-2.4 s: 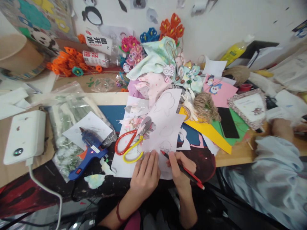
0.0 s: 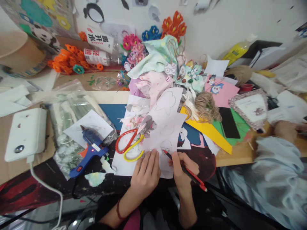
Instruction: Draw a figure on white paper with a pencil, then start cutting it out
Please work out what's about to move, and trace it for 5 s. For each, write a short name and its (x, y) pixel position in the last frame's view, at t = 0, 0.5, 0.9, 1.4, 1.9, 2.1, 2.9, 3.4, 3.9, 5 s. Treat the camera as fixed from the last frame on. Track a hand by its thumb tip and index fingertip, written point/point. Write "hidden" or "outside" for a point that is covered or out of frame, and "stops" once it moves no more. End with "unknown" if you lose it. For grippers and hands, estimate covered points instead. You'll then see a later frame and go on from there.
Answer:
red and black pencil: (186, 170) (201, 178) (201, 176) (205, 178) (144, 164) (147, 163) (146, 160) (147, 160) (148, 161) (207, 173)
left hand: (156, 164)/(158, 154) (156, 164)/(159, 153) (157, 164)/(159, 153) (152, 171)/(160, 166) (162, 173)/(159, 177) (161, 159)/(159, 157) (161, 155)/(159, 154) (162, 156)/(160, 155) (161, 156)/(160, 156) (163, 175)/(168, 167)
right hand: (173, 153)/(171, 163) (189, 159)/(188, 175) (190, 158)/(191, 174) (198, 159)/(190, 156) (175, 165)/(184, 152) (164, 163)/(169, 144) (163, 162)/(166, 144) (164, 162)/(166, 144) (163, 162)/(166, 144) (188, 153)/(189, 147)

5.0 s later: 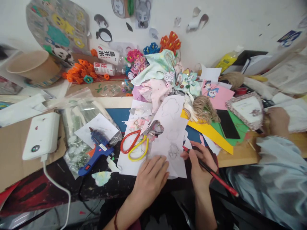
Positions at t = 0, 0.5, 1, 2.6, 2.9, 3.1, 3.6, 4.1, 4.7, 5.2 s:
red and black pencil: (207, 168) (194, 164) (191, 164) hidden (191, 166) (210, 173) (214, 174) (194, 189) (156, 164) (158, 164)
left hand: (166, 172)/(170, 164) (164, 164)/(168, 154) (164, 164)/(167, 154) (163, 165)/(167, 155) (163, 164)/(167, 155) (163, 164)/(167, 155) (163, 166)/(168, 156) (174, 183)/(173, 174) (163, 162)/(161, 161) (164, 160)/(163, 162)
right hand: (189, 150)/(189, 145) (176, 147)/(177, 158) (173, 148)/(175, 159) unknown

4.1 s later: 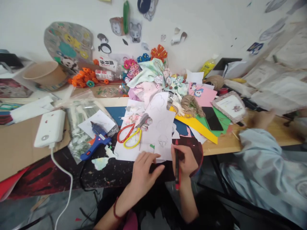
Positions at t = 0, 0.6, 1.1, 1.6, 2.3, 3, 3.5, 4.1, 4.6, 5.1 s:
red and black pencil: (177, 165) (147, 147) (148, 147) (148, 147) (140, 148) (187, 180) (180, 168) (177, 130) (192, 140) (172, 141)
white paper with pencil sketches: (159, 125) (159, 125) (159, 125) (159, 125) (159, 125) (159, 125) (160, 123) (148, 101) (157, 79) (150, 116)
left hand: (162, 161)/(161, 156) (152, 145)/(151, 145) (153, 144)/(152, 146) (154, 145)/(154, 147) (146, 145)/(145, 148) (160, 158)/(157, 156) (152, 129)/(148, 128) (134, 112)/(132, 114) (131, 117)/(128, 114) (141, 128)/(137, 118)
right hand: (174, 148)/(173, 146) (162, 150)/(167, 133) unknown

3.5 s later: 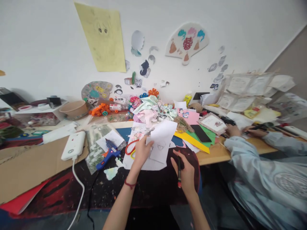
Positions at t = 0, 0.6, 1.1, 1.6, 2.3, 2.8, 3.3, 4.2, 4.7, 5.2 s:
red and black pencil: (179, 169) (171, 136) (179, 137) (170, 149) (168, 135) (171, 136) (164, 151) (155, 140) (156, 141) (157, 143)
white paper with pencil sketches: (159, 137) (149, 120) (154, 106) (151, 133) stops
left hand: (154, 139)/(151, 140) (142, 125)/(140, 127) (142, 123)/(139, 124) (145, 141)/(141, 133) (155, 153)/(157, 148) (153, 154)/(156, 151) (166, 150)/(164, 154) (161, 139)/(160, 144) stops
right hand: (173, 158)/(174, 152) (159, 129)/(159, 128) (164, 124)/(163, 126) (161, 141)/(163, 146) (155, 136)/(160, 138) (160, 137)/(165, 142) (158, 139)/(158, 143) unknown

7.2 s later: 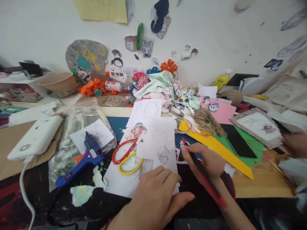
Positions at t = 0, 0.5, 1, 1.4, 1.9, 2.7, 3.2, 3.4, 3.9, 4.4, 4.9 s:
red and black pencil: (202, 174) (196, 150) (195, 150) (196, 151) (196, 151) (196, 151) (194, 151) (196, 151) stops
left hand: (193, 190)/(183, 185) (168, 171)/(170, 166) (166, 174)/(169, 168) (165, 179)/(169, 174) (165, 175)/(168, 169) stops
right hand: (182, 146)/(183, 152) (172, 144)/(181, 156) (172, 144)/(180, 156) (172, 145)/(180, 158) (172, 145)/(180, 157) (172, 146)/(181, 158) (171, 145)/(179, 158) (172, 147)/(180, 159) stops

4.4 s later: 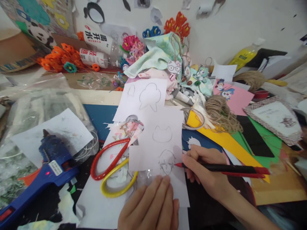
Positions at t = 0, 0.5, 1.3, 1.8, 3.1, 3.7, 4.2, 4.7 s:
red and black pencil: (221, 168) (222, 169) (236, 172) (224, 177) (222, 177) (247, 186) (223, 182) hidden
left hand: (167, 195)/(174, 187) (167, 197)/(173, 188) (170, 196)/(174, 190) (164, 194)/(170, 188) (165, 193)/(170, 186) (164, 195)/(170, 187) (159, 192)/(165, 187) outside
right hand: (181, 154)/(196, 173) (181, 153)/(196, 174) (195, 142)/(200, 155) (183, 156)/(193, 178) (182, 159)/(194, 181) (201, 151)/(208, 166) (189, 150)/(193, 149) unknown

